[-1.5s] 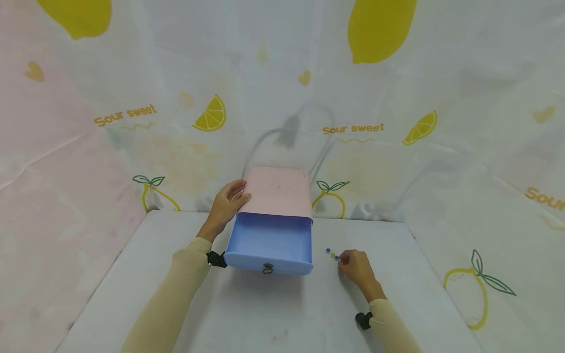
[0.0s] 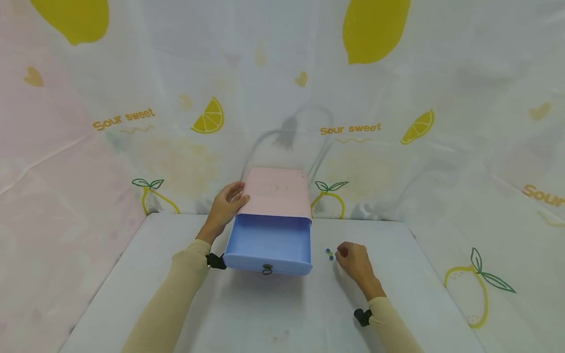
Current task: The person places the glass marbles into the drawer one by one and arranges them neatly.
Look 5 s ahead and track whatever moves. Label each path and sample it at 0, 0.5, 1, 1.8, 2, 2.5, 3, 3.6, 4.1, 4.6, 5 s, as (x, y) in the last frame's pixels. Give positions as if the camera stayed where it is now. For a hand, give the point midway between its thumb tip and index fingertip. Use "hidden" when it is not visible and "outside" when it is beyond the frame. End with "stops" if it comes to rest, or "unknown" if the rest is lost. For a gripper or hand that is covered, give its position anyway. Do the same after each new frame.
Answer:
green glass marble: (336, 253) (329, 242) (320, 235) (308, 230) (298, 231) (282, 240) (275, 249) (276, 258) hidden hidden hidden
right hand: (333, 253) (325, 242) (316, 235) (303, 231) (294, 232) (279, 242) (272, 251) (270, 260) stops

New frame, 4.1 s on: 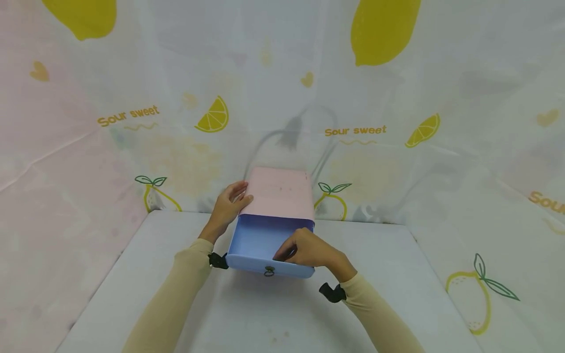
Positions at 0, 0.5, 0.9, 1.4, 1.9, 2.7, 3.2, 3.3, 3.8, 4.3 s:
right hand: (273, 264) (273, 263) (272, 261) (273, 256) (282, 249) (315, 241) (320, 248) (322, 249) (327, 255) (329, 258)

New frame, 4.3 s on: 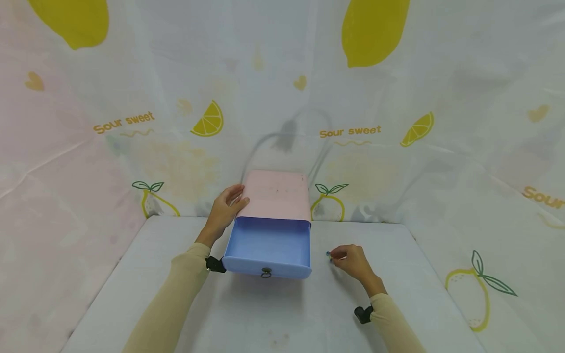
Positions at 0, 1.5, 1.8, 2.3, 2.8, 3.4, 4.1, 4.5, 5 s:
blue glass marble: (331, 261) (330, 259) (330, 257) (329, 253) (328, 249) (324, 238) (315, 230) (306, 232) (291, 241)
right hand: (327, 259) (326, 258) (325, 258) (325, 256) (323, 247) (320, 237) (313, 230) (303, 233) (290, 243)

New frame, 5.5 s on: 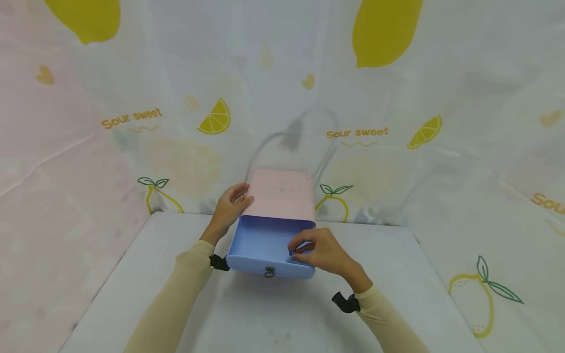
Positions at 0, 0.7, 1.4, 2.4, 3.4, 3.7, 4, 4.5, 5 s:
right hand: (287, 256) (287, 268) (287, 271) (284, 259) (324, 238) (330, 241) (332, 249) stops

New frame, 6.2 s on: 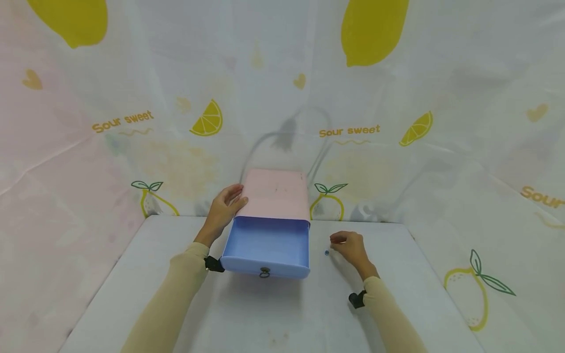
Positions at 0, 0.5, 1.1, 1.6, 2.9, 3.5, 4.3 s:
yellow-green glass marble: (332, 245) (326, 230) (315, 224) (302, 228) (276, 259) hidden hidden
right hand: (327, 242) (321, 229) (312, 224) (299, 229) (272, 260) (270, 265) (270, 265)

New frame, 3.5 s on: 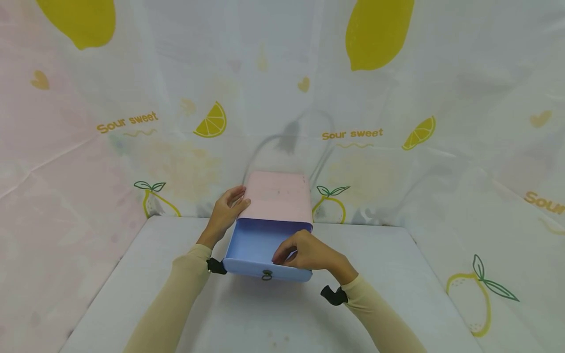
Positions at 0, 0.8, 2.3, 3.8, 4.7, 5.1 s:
right hand: (273, 267) (272, 267) (308, 242) (320, 246) (325, 251) (324, 254)

